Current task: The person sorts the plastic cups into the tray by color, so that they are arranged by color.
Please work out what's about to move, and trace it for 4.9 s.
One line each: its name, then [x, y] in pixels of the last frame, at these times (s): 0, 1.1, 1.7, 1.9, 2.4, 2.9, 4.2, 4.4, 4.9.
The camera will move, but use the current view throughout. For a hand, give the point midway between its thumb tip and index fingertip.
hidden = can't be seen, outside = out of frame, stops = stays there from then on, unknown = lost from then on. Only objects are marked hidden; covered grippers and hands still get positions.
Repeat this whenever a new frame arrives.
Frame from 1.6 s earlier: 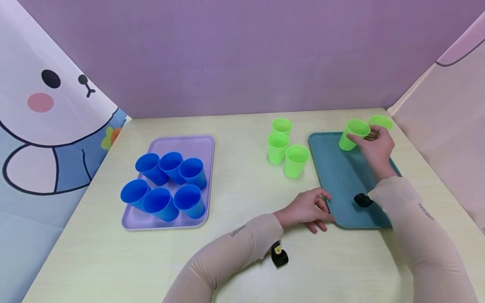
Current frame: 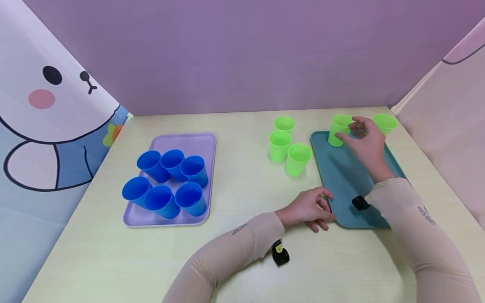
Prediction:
green plastic cup: [298, 159] [298, 159] [298, 159] [298, 159] [298, 159] [307, 154] [364, 149] [371, 149] [382, 150]
right hand: [344, 124] [307, 142] [300, 151] [299, 152] [299, 151] [310, 146] [372, 143] [378, 142] [388, 142]

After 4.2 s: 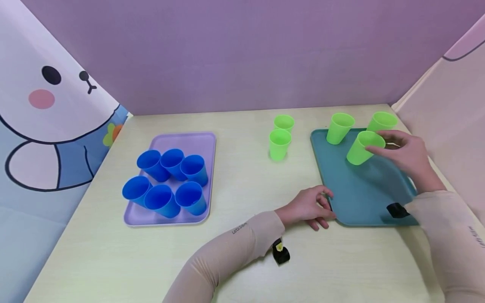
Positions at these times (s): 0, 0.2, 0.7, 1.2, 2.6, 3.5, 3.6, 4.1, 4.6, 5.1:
green plastic cup: [365, 147] [371, 147] [381, 148] [386, 146] [389, 141] stops
right hand: [372, 141] [379, 140] [388, 140] [393, 140] [394, 113] [320, 113] [312, 116] [291, 133] [283, 138] [281, 139]

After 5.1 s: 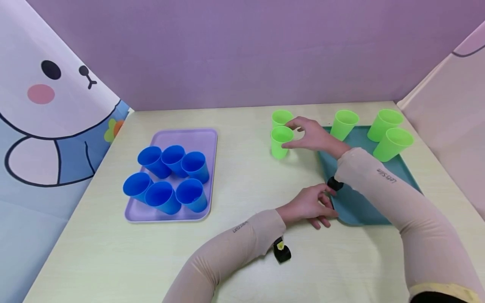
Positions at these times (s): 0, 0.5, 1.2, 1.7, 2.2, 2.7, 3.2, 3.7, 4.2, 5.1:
green plastic cup: [281, 142] [284, 141] [302, 137] [317, 138] [335, 140] [346, 143] [351, 145] stops
right hand: [283, 137] [286, 136] [305, 132] [321, 133] [340, 135] [350, 138] [355, 141] [356, 140] [357, 136] [354, 112]

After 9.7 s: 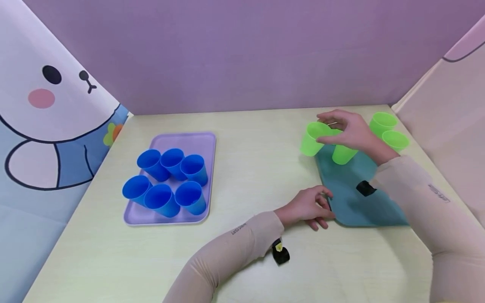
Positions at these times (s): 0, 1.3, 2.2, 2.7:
green plastic cup: [314, 139] [356, 160] [396, 171] [403, 176]
right hand: [316, 128] [362, 151] [406, 162] [412, 163]

